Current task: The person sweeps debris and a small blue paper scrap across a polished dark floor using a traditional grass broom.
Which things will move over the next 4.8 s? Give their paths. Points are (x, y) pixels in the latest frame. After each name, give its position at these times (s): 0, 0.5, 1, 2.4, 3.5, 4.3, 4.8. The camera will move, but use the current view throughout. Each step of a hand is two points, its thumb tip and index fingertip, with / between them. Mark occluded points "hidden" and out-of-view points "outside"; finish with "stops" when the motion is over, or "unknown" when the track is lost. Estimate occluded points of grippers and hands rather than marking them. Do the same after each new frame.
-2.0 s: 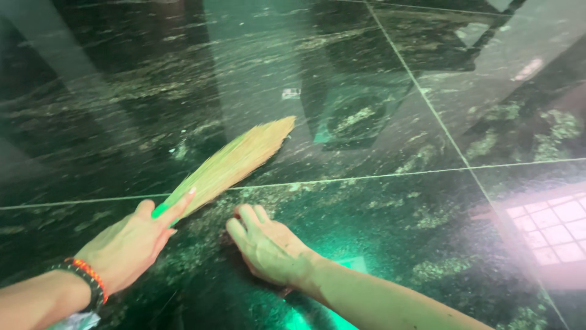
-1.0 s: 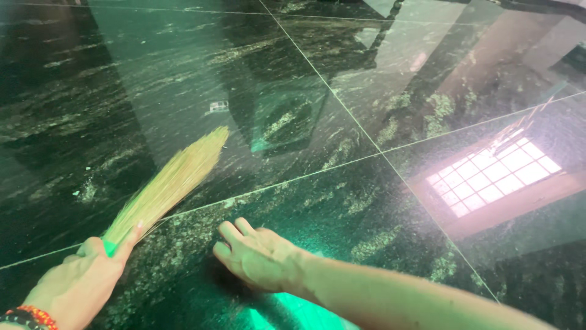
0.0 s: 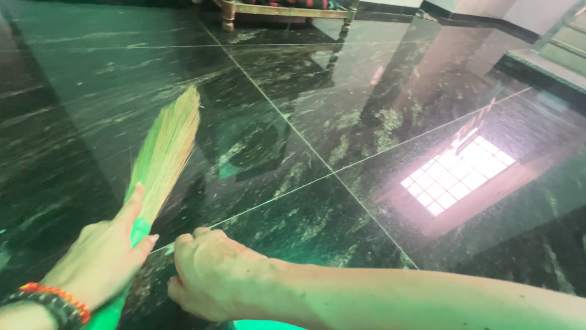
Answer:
grass broom with green handle: (140, 227) (237, 216) (264, 221) (276, 218) (276, 253) (213, 254) (226, 254)
left hand: (151, 241)/(135, 185) (246, 226)/(232, 183) (268, 231)/(265, 191) (287, 228)/(285, 222) (283, 274)/(283, 256) (218, 262)/(217, 224) (230, 264)/(237, 227)
right hand: (205, 295)/(204, 276) (240, 248)/(256, 229) (280, 240)/(290, 229) (279, 217)/(283, 221) (283, 268)/(288, 268) (253, 248)/(245, 215) (256, 242)/(257, 216)

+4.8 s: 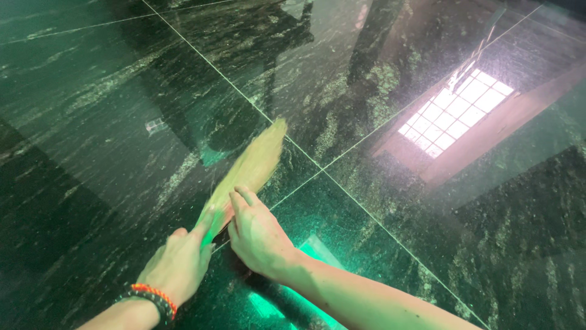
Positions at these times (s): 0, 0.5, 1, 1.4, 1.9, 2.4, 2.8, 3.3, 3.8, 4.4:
grass broom with green handle: (206, 237) (185, 239) (144, 224) (146, 174) (195, 191) (249, 166) (254, 153) (235, 178) (248, 166) (251, 183)
left hand: (212, 247)/(215, 205) (193, 247)/(193, 207) (154, 232)/(145, 195) (162, 176)/(127, 147) (204, 191)/(163, 171) (190, 209)/(176, 177) (182, 219)/(181, 183) (171, 231)/(172, 181) (164, 236)/(168, 186) (158, 239)/(161, 188)
right hand: (236, 221)/(234, 192) (239, 226)/(238, 201) (212, 259)/(212, 240) (152, 262)/(167, 256) (203, 223)/(210, 201) (255, 192)/(262, 166) (260, 177)/(267, 158) (244, 199)/(249, 185) (262, 161)/(263, 185) (263, 173)/(264, 201)

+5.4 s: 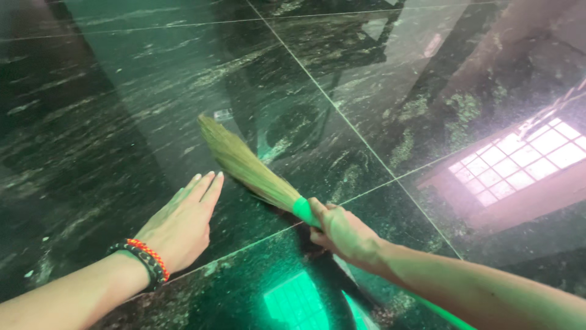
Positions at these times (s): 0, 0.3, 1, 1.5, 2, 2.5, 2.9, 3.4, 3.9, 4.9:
grass broom with green handle: (303, 209) (294, 203) (300, 172) (256, 188) (268, 199) (281, 220) (270, 216) (252, 193) (254, 198) (246, 207)
left hand: (200, 219)/(220, 174) (191, 218)/(202, 169) (190, 220)/(205, 175) (162, 234)/(189, 174) (139, 248)/(157, 179) (178, 256)/(170, 194) (171, 254)/(163, 199) (122, 254)/(136, 204) (74, 265)/(126, 197) (92, 245)/(135, 198)
right hand: (310, 226)/(309, 208) (303, 204)/(308, 221) (314, 190)/(319, 177) (271, 204)/(277, 190) (287, 211)/(281, 187) (300, 223)/(284, 203) (285, 222)/(278, 202) (265, 200)/(266, 184) (268, 204)/(267, 186) (262, 213)/(257, 199)

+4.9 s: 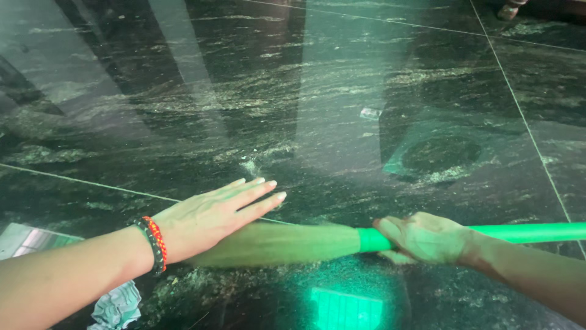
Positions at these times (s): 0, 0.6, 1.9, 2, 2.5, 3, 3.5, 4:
grass broom with green handle: (368, 240) (351, 215) (337, 215) (333, 208) (339, 191) (345, 235) (339, 211) (336, 233)
left hand: (233, 216)/(279, 191) (225, 231)/(276, 213) (236, 245)/(274, 222) (235, 247)/(271, 221) (218, 245)/(257, 211) (208, 242)/(251, 208) (206, 251)/(249, 217) (198, 254)/(240, 218)
right hand: (384, 257)/(384, 237) (366, 226)/(372, 212) (342, 204)/(348, 216) (345, 217)/(344, 202) (355, 203)/(351, 187) (364, 243)/(355, 223) (359, 218)/(350, 200) (356, 242)/(347, 221)

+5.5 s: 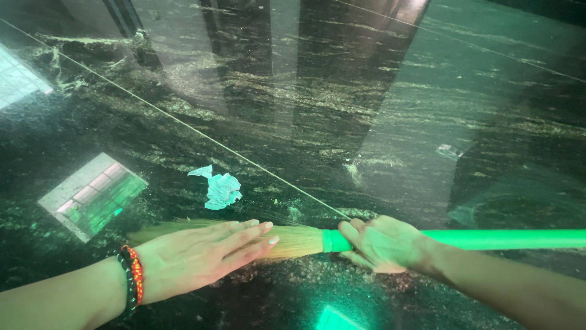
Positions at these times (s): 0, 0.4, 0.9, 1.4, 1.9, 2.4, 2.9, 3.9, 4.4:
grass broom with green handle: (333, 240) (325, 295) (316, 272) (318, 245) (335, 295) (327, 256) (319, 242) (316, 235) (312, 238)
left hand: (224, 260)/(274, 235) (237, 252)/(282, 226) (235, 257)/(284, 234) (234, 251)/(284, 233) (245, 251)/(291, 236) (237, 241)/(286, 228) (232, 244)/(285, 234) (239, 246)/(279, 230) (231, 237)/(279, 227)
right hand: (345, 256)/(353, 237) (350, 312)/(336, 275) (335, 288)/(331, 259) (336, 259)/(339, 239) (361, 309)/(347, 273) (342, 271)/(341, 245) (333, 259)/(339, 236) (330, 249)/(338, 230) (325, 255)/(333, 234)

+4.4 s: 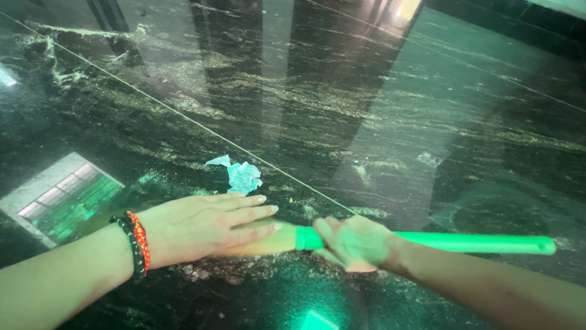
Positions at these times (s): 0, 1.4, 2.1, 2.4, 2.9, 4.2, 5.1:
grass broom with green handle: (306, 238) (299, 208) (362, 262) (343, 244) (326, 222) (301, 254) (303, 219)
left hand: (229, 233)/(277, 224) (234, 269)/(275, 257) (221, 288)/(264, 276) (196, 267)/(243, 244) (173, 275)/(223, 248) (191, 279)/(229, 248) (173, 274)/(214, 246)
right hand: (319, 255)/(327, 234) (306, 224)/(322, 211) (380, 280)/(374, 251) (355, 258)/(353, 232) (335, 236)/(339, 213) (315, 269)/(313, 237) (314, 235)/(320, 215)

